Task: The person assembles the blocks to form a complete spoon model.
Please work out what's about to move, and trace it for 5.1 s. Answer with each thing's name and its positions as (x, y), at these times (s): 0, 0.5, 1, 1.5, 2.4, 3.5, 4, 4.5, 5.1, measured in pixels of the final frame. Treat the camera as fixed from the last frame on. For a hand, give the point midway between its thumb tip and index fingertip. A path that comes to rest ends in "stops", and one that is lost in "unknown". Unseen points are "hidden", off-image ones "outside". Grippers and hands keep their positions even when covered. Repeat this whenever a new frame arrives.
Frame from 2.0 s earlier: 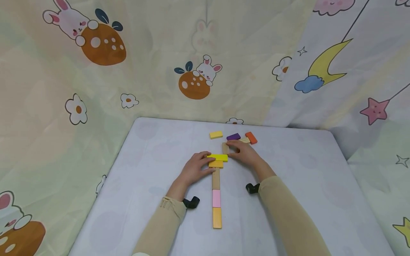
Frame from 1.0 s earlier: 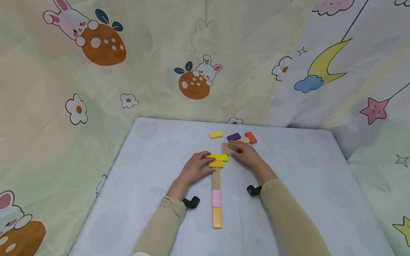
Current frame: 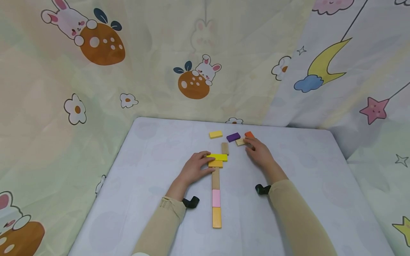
red-orange block: (250, 135) (250, 137) (249, 138) (249, 138) (250, 140) (225, 141) (210, 146) stops
right hand: (247, 144) (256, 140) (253, 138) (252, 138) (253, 140) (226, 142) (211, 147) stops

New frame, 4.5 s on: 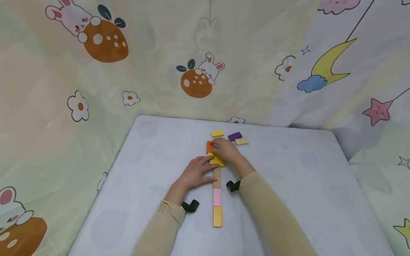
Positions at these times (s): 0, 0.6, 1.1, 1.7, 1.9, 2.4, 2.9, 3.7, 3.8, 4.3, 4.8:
pale cream wooden block: (242, 142) (242, 142) (242, 142) (242, 142) (242, 141) (242, 142) (242, 142) (228, 144) (225, 145) (219, 147) (217, 149)
right hand: (212, 147) (212, 147) (214, 145) (247, 137) (249, 139) (249, 142) (247, 143) (233, 145) (230, 146) (223, 148) (221, 149)

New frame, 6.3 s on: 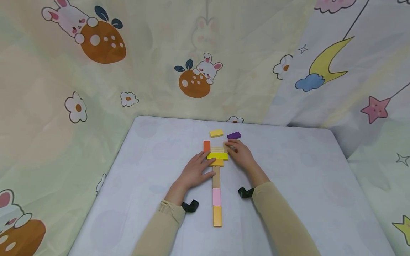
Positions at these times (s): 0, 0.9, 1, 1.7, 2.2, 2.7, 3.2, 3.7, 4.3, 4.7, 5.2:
purple block: (234, 135) (234, 136) (234, 136) (235, 137) (236, 137) (236, 137) (227, 137) (219, 141) (217, 143) stops
right hand: (227, 146) (239, 137) (239, 136) (239, 136) (239, 137) (239, 137) (229, 137) (221, 141) stops

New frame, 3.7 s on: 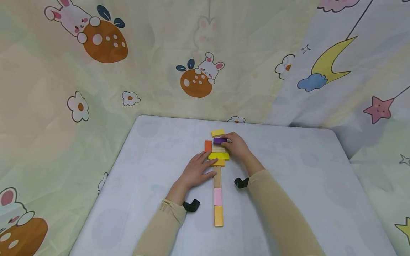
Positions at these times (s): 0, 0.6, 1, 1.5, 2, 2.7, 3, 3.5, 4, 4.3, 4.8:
right hand: (222, 141) (220, 142) (221, 144) (221, 143) (223, 136) (222, 131) (223, 132) (223, 133) (222, 134) (222, 136) (223, 138)

